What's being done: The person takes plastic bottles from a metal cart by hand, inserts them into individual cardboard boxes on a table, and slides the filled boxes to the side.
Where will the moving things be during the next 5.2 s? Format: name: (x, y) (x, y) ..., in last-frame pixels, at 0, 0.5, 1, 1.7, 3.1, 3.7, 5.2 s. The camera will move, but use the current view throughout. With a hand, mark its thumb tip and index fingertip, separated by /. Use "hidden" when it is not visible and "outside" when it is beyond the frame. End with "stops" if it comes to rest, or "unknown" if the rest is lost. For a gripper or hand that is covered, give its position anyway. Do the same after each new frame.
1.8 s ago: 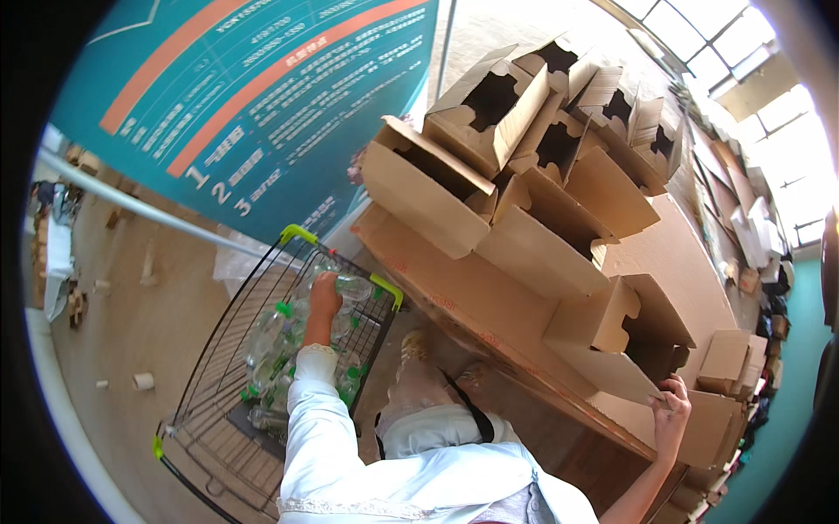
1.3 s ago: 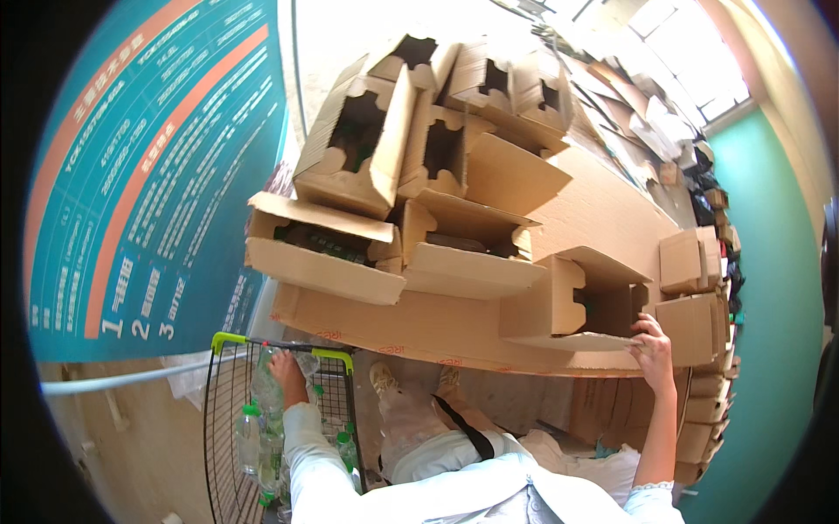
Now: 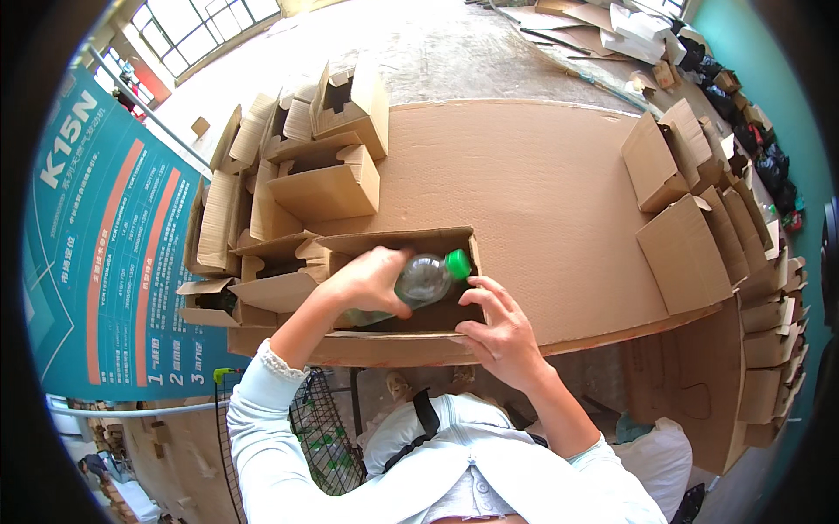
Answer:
brown cardboard box: (406, 286) (409, 280) (395, 292) (395, 291) (408, 95) stops
brown cardboard box: (687, 254) (687, 254) (687, 254) (687, 254) (687, 254) (687, 254) (393, 284)
left hand: (406, 313)/(411, 261) (400, 316)/(409, 284) (369, 310)/(338, 258) (362, 309)/(351, 275) (398, 355)/(393, 325) (381, 350)/(380, 320) (331, 466)/(313, 456)
right hand: (458, 340)/(467, 336) (458, 333)/(460, 303) (445, 273)/(443, 218) (463, 322)/(429, 245) (385, 103)/(432, 88) (601, 145)/(627, 118) (439, 308)/(442, 292)

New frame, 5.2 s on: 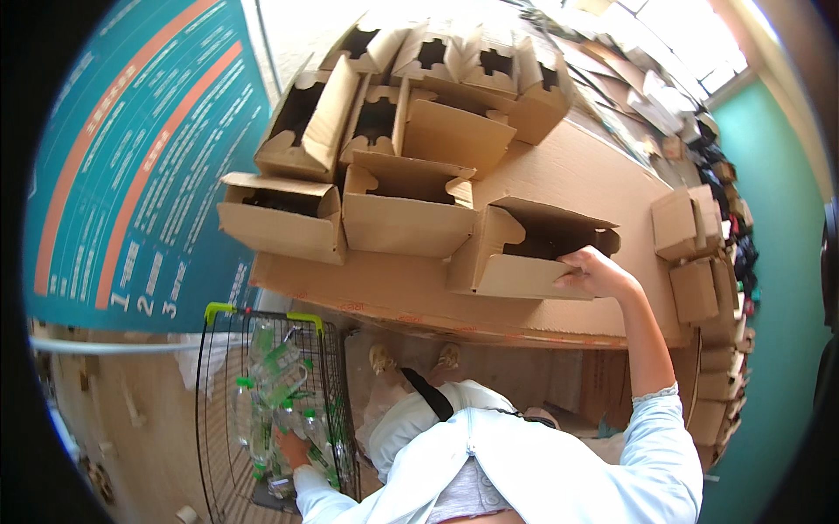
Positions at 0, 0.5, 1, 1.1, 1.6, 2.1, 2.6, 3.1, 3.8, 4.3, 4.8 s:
clear plastic bottle with green cap: hidden hidden (247, 434) (230, 420) (588, 233) (516, 252) (528, 252) stops
clear plastic bottle with green cap: hidden hidden hidden hidden hidden hidden hidden hidden hidden (225, 432) (567, 198)
left hand: (308, 440)/(286, 425) (289, 437)/(284, 432) (234, 450)/(226, 443) (219, 440)/(209, 437) (560, 219)/(549, 206) (490, 249)/(498, 241) (377, 268)/(375, 236) (322, 450)/(309, 430) (315, 480)/(308, 476) (243, 464)/(216, 443) (575, 252)/(571, 198)
right hand: (560, 283)/(560, 271) (571, 286)/(566, 278) (565, 290)/(563, 271) (572, 287)/(570, 271) (572, 291)/(572, 292) (566, 295)/(564, 291) (580, 287)/(578, 281) (594, 286)/(594, 279) (587, 293)/(586, 285) (574, 287)/(576, 279) (584, 291)/(584, 290)

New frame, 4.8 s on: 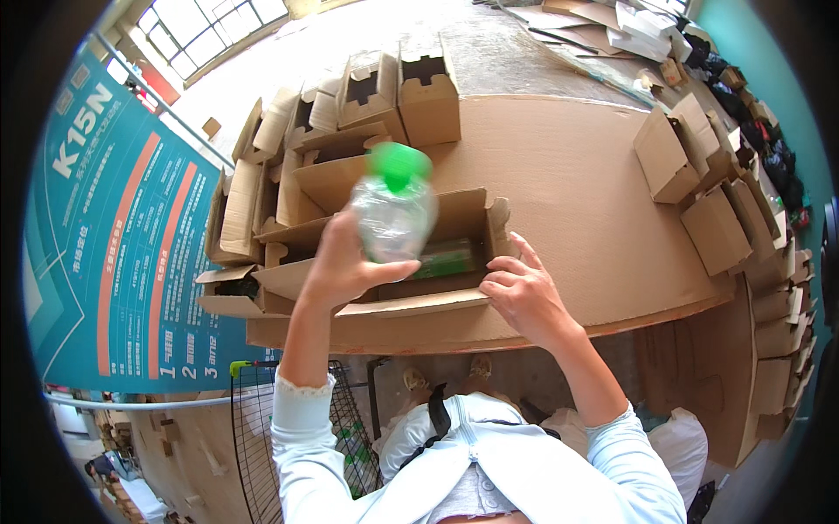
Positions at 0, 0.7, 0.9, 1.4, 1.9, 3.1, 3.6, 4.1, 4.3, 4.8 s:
brown cardboard box: (419, 259) (420, 252) (415, 259) (420, 259) (417, 261) (498, 124) (479, 94) stops
brown cardboard box: (666, 157) (666, 157) (666, 157) (666, 157) (666, 157) (666, 157) (666, 157) (668, 155) (640, 149) (438, 268)
clear plastic bottle with green cap: (393, 212) (427, 263) (427, 263) hidden hidden hidden hidden hidden hidden hidden
left hand: (408, 269)/(395, 212) (402, 274)/(401, 237) (371, 307)/(356, 273) (377, 287)/(363, 266) (389, 318)/(374, 306) (457, 273)/(456, 253) (422, 324)/(422, 312) (415, 337)/(413, 328) (425, 338)/(422, 331) (386, 358)/(384, 350)
right hand: (493, 294)/(490, 293) (496, 293)/(507, 252) (478, 294)/(489, 257) (441, 230)/(447, 177) (463, 299)/(435, 229) (483, 150)/(519, 123) (460, 95)/(493, 81) (657, 170)/(669, 162) (636, 176)/(642, 175) (492, 292)/(487, 284)

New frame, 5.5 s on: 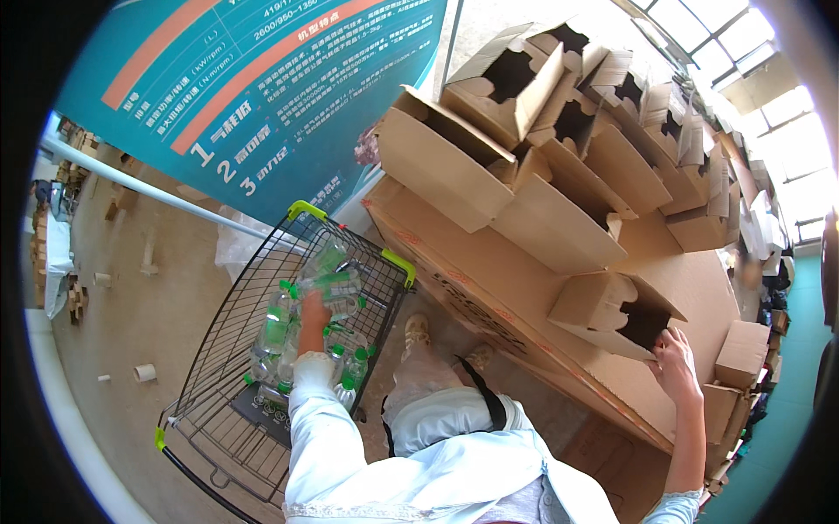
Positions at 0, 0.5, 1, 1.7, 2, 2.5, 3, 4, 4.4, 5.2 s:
brown cardboard box: (616, 314) (612, 325) (614, 323) (641, 336) (635, 333) (658, 331) (644, 322) (653, 288) (661, 221) (674, 227)
clear plastic bottle with green cap: hidden (342, 326) (333, 301) (664, 339) (604, 322) (653, 331) hidden hidden hidden hidden
left hand: (325, 311)/(322, 297) (342, 313)/(338, 311) (340, 328)/(320, 303) (639, 359)/(656, 319) (586, 317)/(595, 294) (630, 344)/(648, 316) (606, 306)/(615, 273) (560, 315)/(568, 287) (543, 328)/(545, 305) (583, 342)/(592, 327)
right hand: (648, 367)/(654, 362) (645, 382)/(648, 375) (633, 372)/(638, 367) (628, 367)/(635, 369) (627, 362)/(630, 363) (636, 355)/(661, 335) (644, 331)/(680, 313) (642, 316)/(669, 286) (660, 241)/(679, 214) (707, 415)/(727, 416)

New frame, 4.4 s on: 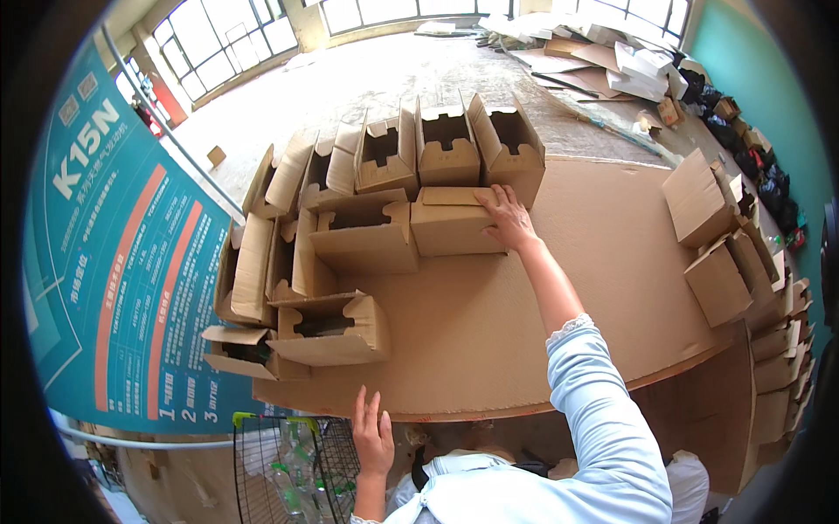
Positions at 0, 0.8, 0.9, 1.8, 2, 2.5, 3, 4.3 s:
brown cardboard box: (718, 284) (724, 282) (719, 282) (454, 359) (431, 370) (430, 375) (434, 375) (499, 384)
left hand: (386, 413)/(378, 395) (460, 388)/(460, 369) (456, 386)/(456, 367) (313, 457)/(308, 447) (314, 503)/(298, 497) outside outside/(342, 522) (506, 372)/(506, 348)
right hand: (486, 230)/(476, 193) (716, 286)/(737, 262) (715, 300)/(733, 279) (494, 385)/(476, 379) (481, 395)/(455, 386) (489, 391)/(479, 385) (489, 393)/(480, 385) (531, 401)/(533, 396)

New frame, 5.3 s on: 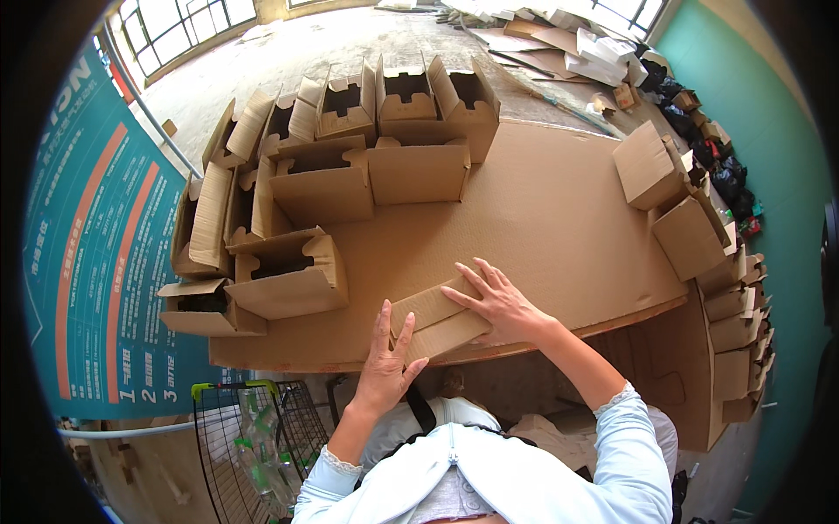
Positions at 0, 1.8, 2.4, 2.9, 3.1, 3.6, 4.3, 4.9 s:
brown cardboard box: (439, 318) (390, 222) stops
brown cardboard box: (691, 236) (685, 238) (553, 240) (453, 301) (473, 290) (476, 294) (471, 298) (459, 300)
clear plastic bottle with green cap: hidden hidden hidden (281, 486) (284, 473) (287, 485) (200, 434) (456, 298)
left hand: (423, 357)/(413, 316) (473, 347)/(467, 326) (436, 376)/(427, 360) (285, 469)/(276, 465) (300, 481)/(282, 477) (301, 482)/(280, 479) (202, 434)/(174, 432) (461, 325)/(452, 283)
right hand: (477, 341)/(446, 290) (684, 244)/(691, 235) (568, 272)/(566, 268) (506, 317)/(510, 313) (533, 308)/(529, 297) (535, 317)/(531, 303) (529, 335)/(527, 312) (509, 338)/(516, 335)

